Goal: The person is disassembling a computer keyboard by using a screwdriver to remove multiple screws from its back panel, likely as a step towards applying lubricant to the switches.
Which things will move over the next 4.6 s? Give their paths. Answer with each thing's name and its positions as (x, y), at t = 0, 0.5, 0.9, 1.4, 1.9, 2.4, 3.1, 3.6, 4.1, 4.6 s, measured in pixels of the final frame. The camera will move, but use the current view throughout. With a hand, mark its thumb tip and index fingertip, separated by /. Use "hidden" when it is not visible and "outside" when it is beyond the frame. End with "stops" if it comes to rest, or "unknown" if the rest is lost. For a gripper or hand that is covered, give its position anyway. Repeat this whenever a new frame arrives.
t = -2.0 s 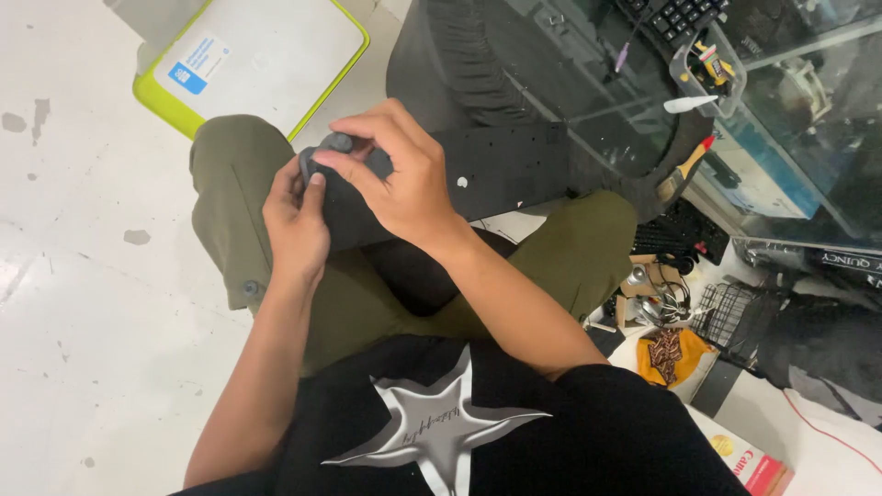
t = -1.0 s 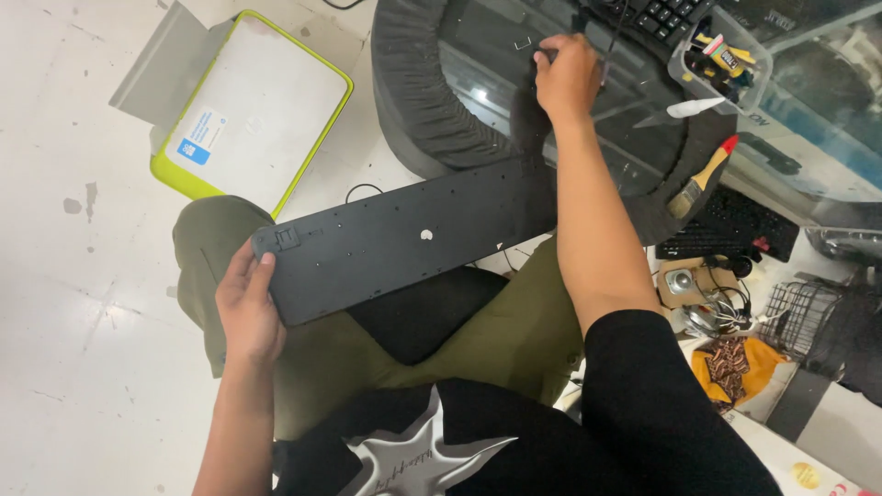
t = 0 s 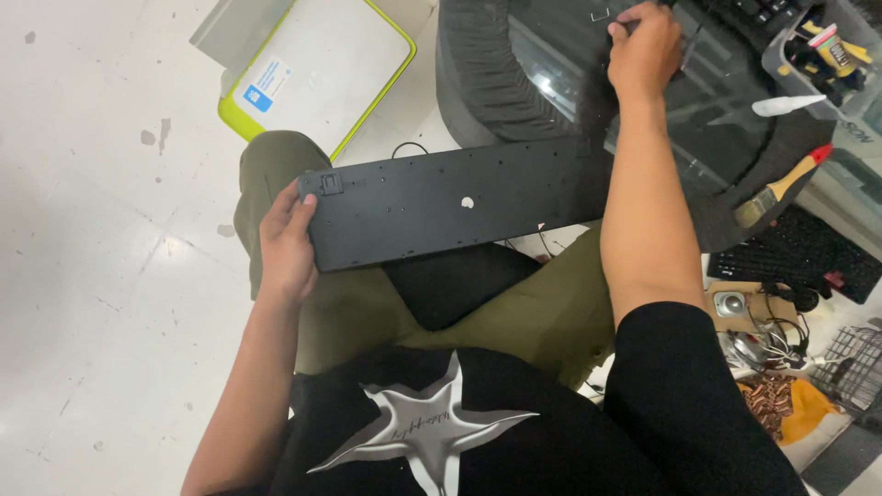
black-handled screwdriver: (627, 29) (677, 42) (644, 172) (512, 205) (511, 203) (511, 202) (518, 200) (538, 189) (519, 187) (517, 187)
right hand: (615, 24)/(621, 20) (655, 27)/(658, 34) (626, 156)/(621, 149) (488, 198)/(486, 179) (488, 200)/(479, 191) (490, 200)/(485, 193) (494, 201)/(492, 183) (541, 190)/(562, 165) (520, 189)/(538, 166) (517, 188)/(532, 166)

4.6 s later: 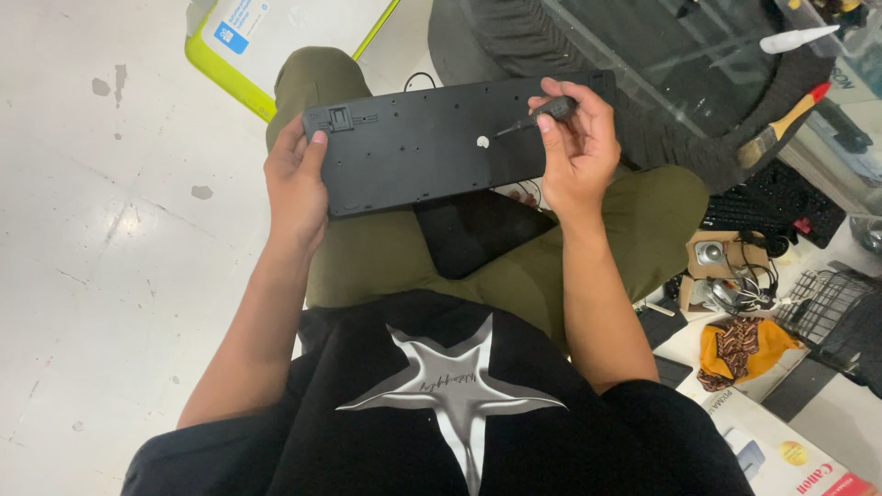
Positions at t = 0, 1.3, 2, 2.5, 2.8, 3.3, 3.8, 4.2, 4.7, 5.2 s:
black-handled screwdriver: (544, 114) (531, 119) (530, 120) (525, 124) (528, 124) (532, 128) (531, 119) (533, 128) (534, 125) (540, 124)
right hand: (544, 116)/(562, 90) (513, 118)/(523, 92) (541, 116)/(537, 103) (537, 123)/(536, 107) (536, 116)/(536, 104) (541, 117)/(548, 103) (545, 118)/(550, 102) (542, 111)/(561, 108) (547, 112)/(561, 92) (552, 110)/(569, 104)

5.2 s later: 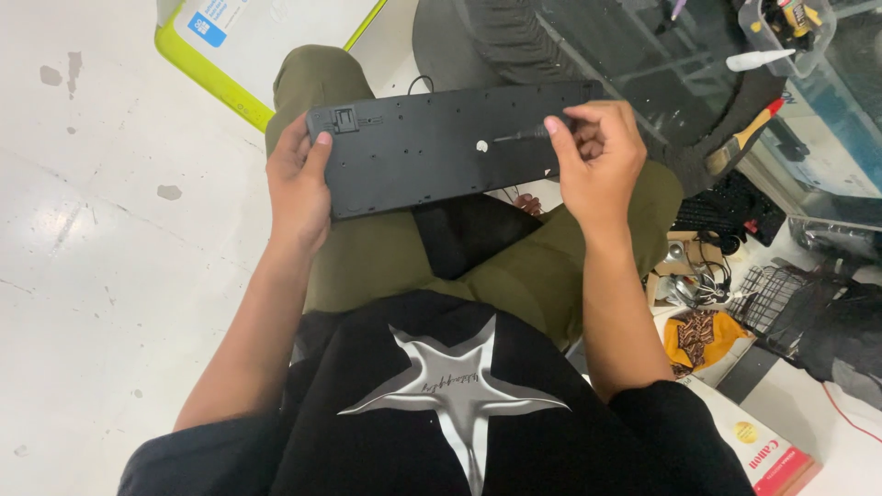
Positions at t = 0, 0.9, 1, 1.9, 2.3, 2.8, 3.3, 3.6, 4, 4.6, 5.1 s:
black-handled screwdriver: (543, 131) (536, 129) (537, 130) (532, 137) (531, 136) (533, 138) (537, 134) (532, 132) (529, 123) (533, 124) (686, 23)
left hand: (326, 130)/(313, 112) (485, 167)/(468, 158) (479, 154)/(453, 138) (476, 156)/(447, 149) (475, 155)/(448, 147) (477, 158)/(450, 147) (496, 150)/(471, 144) (493, 145)/(472, 137) (493, 142)/(473, 137) (493, 145)/(469, 137) (481, 149)/(448, 142)
right hand: (555, 117)/(571, 112) (553, 127)/(547, 107) (554, 129)/(547, 107) (543, 128)/(557, 110) (537, 120)/(563, 129) (544, 122)/(566, 130) (542, 130)/(545, 114) (540, 134)/(543, 107) (528, 116)/(542, 108) (537, 113)/(561, 113) outside/(669, 1)

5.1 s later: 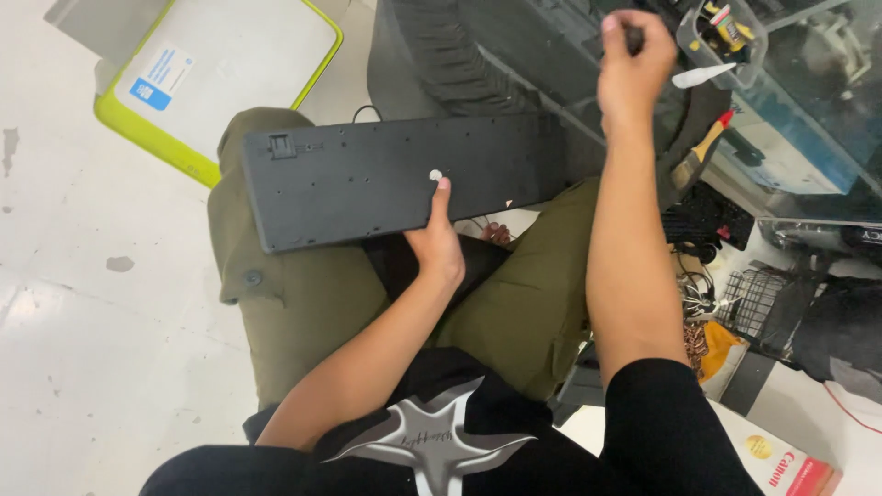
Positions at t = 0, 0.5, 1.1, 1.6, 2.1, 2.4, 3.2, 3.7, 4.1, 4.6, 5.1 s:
black keyboard with white sticker on its back: (415, 178) (410, 182) (405, 176) (406, 165) (420, 150) (409, 149) stops
black-handled screwdriver: (631, 40) (578, 39) (605, 51) (606, 177) (603, 200) (595, 198) (584, 231) (581, 232) (581, 232) (582, 229) (651, 185)
left hand: (442, 182)/(409, 179) (478, 200)/(457, 188) (491, 201)/(474, 189) (496, 189)/(483, 186) (528, 181)/(504, 180) (566, 184)/(546, 183) (561, 185)/(545, 181) (559, 186)/(542, 181) (562, 184)/(546, 180) stops
right hand: (612, 20)/(611, 21) (562, 36)/(567, 32) (588, 40)/(588, 47) (585, 167)/(588, 163) (588, 186)/(589, 181) (579, 184)/(580, 178) (572, 191)/(573, 184) (569, 191)/(570, 185) (569, 189)/(571, 185) (572, 188)/(573, 184) (669, 178)/(678, 171)

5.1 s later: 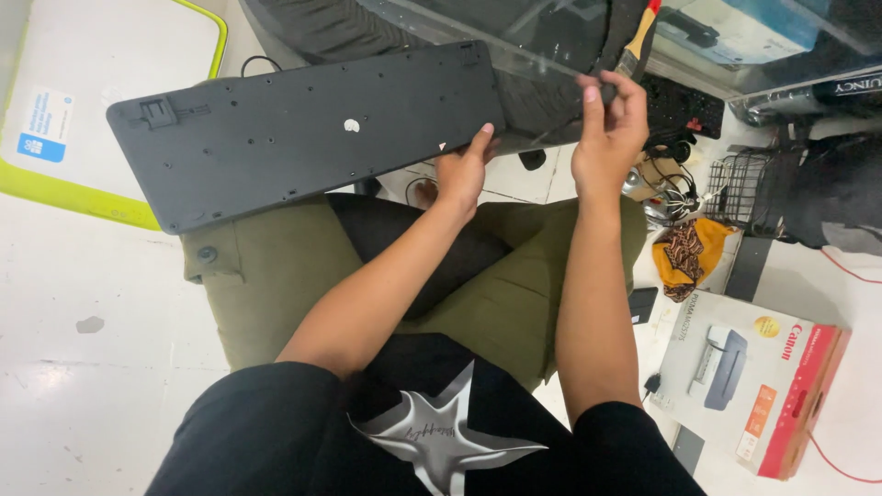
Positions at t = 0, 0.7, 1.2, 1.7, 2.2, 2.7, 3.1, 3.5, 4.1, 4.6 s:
black-handled screwdriver: (579, 102) (559, 93) (552, 96) (550, 106) (499, 88) (559, 88) (550, 89) (546, 90) (543, 93) (557, 102)
right hand: (594, 90)/(602, 78) (560, 83)/(570, 72) (543, 86)/(563, 80) (553, 95)/(539, 92) (487, 90)/(488, 76) (550, 99)/(555, 80) (541, 96)/(568, 55) (537, 96)/(564, 53) (526, 97)/(559, 62) (569, 84)/(570, 77)

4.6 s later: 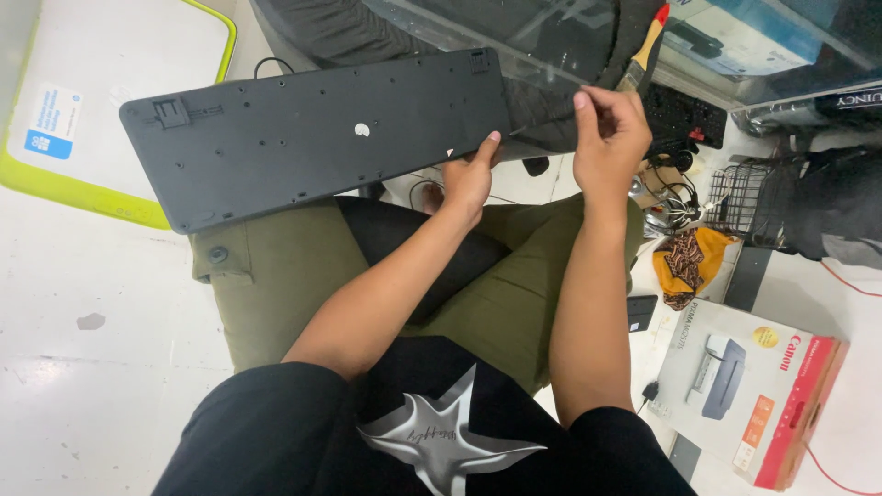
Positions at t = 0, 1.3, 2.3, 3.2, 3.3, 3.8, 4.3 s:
left hand: (495, 134)/(483, 138) (494, 133)/(479, 133) (497, 134)/(476, 132) (495, 133)/(479, 129) (497, 132)/(479, 132) (495, 132)/(474, 129) (493, 132)/(471, 125)
right hand: (581, 96)/(582, 89) (563, 97)/(584, 112) (572, 108)/(569, 91) (562, 98)/(578, 103) (562, 103)/(571, 88) (565, 96)/(577, 98) (561, 95)/(579, 104)

